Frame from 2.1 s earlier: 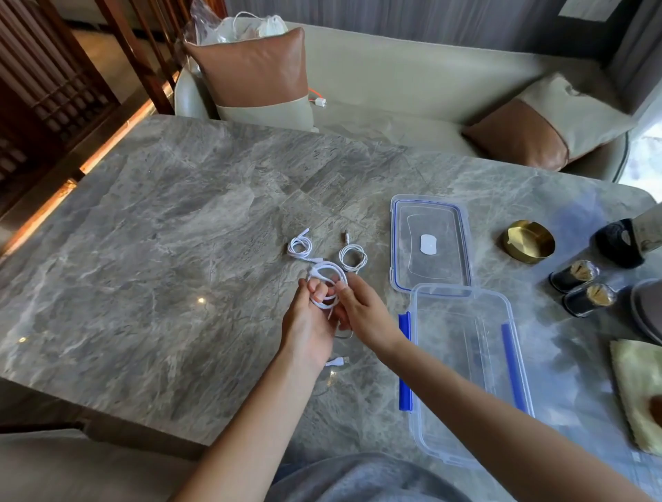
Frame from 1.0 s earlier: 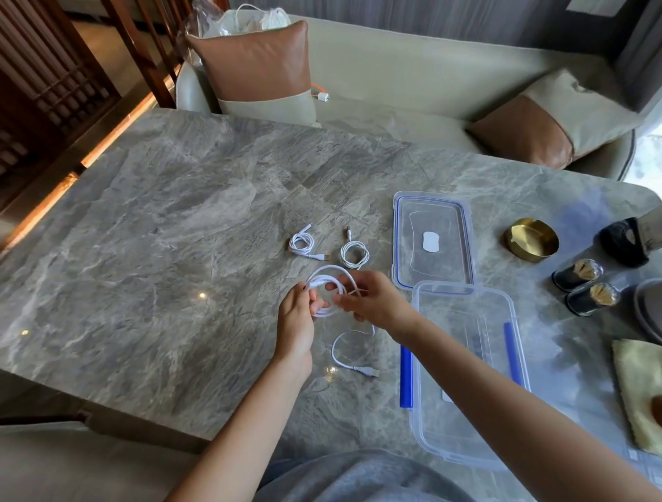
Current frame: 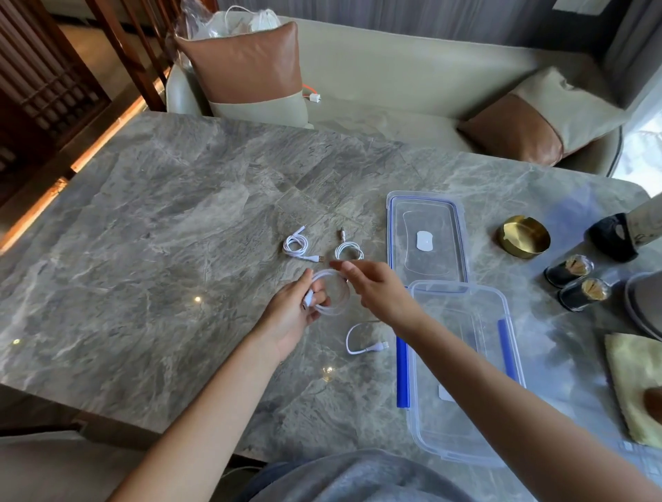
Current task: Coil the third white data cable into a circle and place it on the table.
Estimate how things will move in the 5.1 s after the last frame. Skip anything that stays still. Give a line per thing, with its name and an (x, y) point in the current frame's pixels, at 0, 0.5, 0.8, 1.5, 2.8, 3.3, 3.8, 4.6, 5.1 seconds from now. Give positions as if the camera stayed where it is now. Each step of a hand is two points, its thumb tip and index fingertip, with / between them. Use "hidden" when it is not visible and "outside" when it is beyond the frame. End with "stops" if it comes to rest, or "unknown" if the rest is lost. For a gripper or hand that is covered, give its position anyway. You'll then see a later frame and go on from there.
thick white data cable: (328, 292) (316, 284) (325, 304) (323, 300) (327, 286) (325, 276) (326, 301) (325, 266) (312, 305)
left hand: (310, 267)/(317, 286) (300, 275)/(306, 283) (320, 277)/(324, 302) (316, 276)/(317, 296) (303, 264)/(309, 286) (299, 267)/(323, 267) (325, 270)/(326, 296) (301, 262)/(310, 282) (308, 267)/(319, 303)
right hand: (341, 260)/(334, 278) (331, 282)/(325, 295) (339, 292)/(350, 306) (332, 280)/(317, 280) (352, 267)/(335, 289) (337, 277)/(324, 286) (334, 287)/(339, 307) (336, 270)/(342, 291) (329, 293)/(342, 299)

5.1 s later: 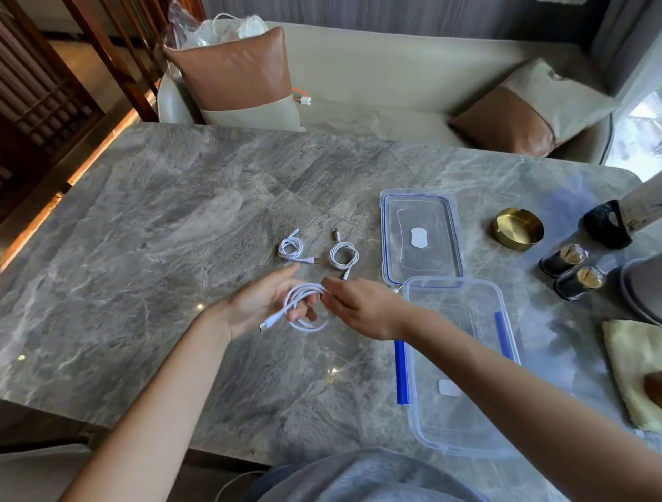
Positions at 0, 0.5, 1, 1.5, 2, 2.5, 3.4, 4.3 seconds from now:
thick white data cable: (306, 306) (321, 284) (317, 293) (316, 309) (309, 295) (317, 296) (322, 304) (304, 305)
left hand: (300, 268)/(313, 304) (306, 263)/(313, 283) (299, 273)/(313, 289) (309, 278)/(319, 302) (290, 274)/(301, 288) (294, 276)/(307, 290) (307, 281)/(325, 294) (290, 287)/(305, 293)
right hand: (322, 294)/(336, 299) (343, 266)/(338, 284) (331, 278)/(338, 300) (323, 290)/(331, 314) (342, 289)/(345, 296) (336, 287)/(334, 285) (322, 305)/(336, 293) (352, 281)/(347, 274)

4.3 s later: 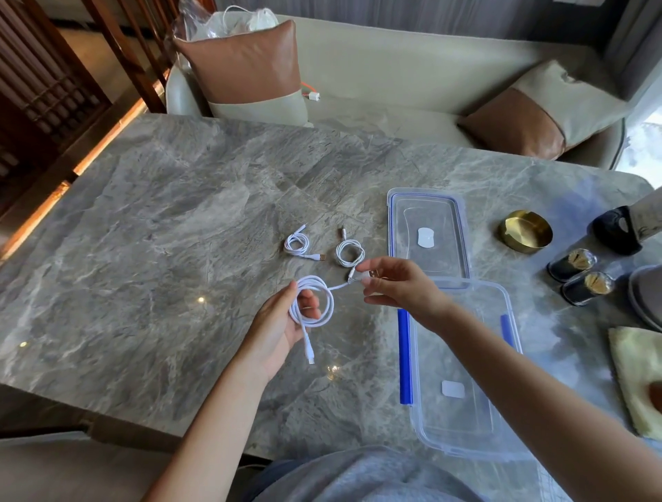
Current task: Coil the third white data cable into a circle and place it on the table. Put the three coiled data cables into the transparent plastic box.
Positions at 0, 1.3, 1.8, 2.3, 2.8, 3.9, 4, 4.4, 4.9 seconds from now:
thick white data cable: (311, 301) (272, 302) (307, 298) (312, 291) (300, 284) (254, 250) stops
left hand: (298, 283)/(314, 289) (268, 298)/(269, 292) (302, 297)/(306, 288) (298, 285)/(306, 287) (283, 268)/(297, 269) (241, 256)/(241, 259) (240, 260)/(239, 263) (236, 255)/(229, 257) (295, 247)/(289, 257)
right hand: (360, 279)/(355, 272) (314, 296)/(305, 286) (305, 279)/(310, 266) (320, 291)/(323, 279) (320, 278)/(315, 282) (252, 238)/(255, 233) (249, 242)/(254, 235) (283, 212)/(287, 209) (354, 251)/(362, 243)

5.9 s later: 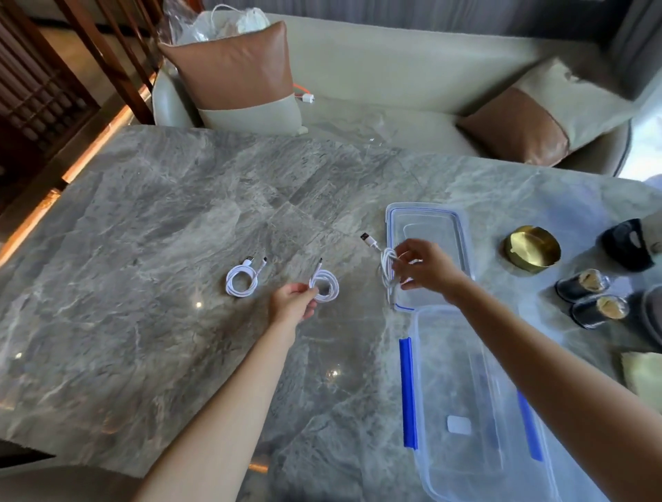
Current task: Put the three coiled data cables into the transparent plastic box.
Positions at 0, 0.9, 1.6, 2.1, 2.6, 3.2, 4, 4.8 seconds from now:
thick white data cable: (242, 281) (242, 281) (242, 281) (242, 281) (242, 281) (246, 279) (275, 285) (456, 378)
small white coiled cable: (324, 286) (471, 351) (449, 350) (440, 346) (438, 337) hidden hidden (442, 335)
thin white coiled cable: (389, 266) (480, 361) (480, 361) (479, 355) (485, 349) (471, 339) (450, 324) hidden
left hand: (315, 291)/(310, 291) (461, 342)/(469, 348) (441, 331)/(446, 326) (451, 373)/(446, 358) (444, 372)/(447, 337) (266, 291)/(261, 292) (259, 273)/(262, 273) (458, 366)/(449, 356)
right hand: (393, 265)/(394, 259) (488, 345)/(487, 335) (493, 341)/(486, 341) (488, 357)/(483, 348) (486, 345)/(478, 333) (321, 291)/(323, 287) (284, 284)/(289, 285) (478, 366)/(472, 363)

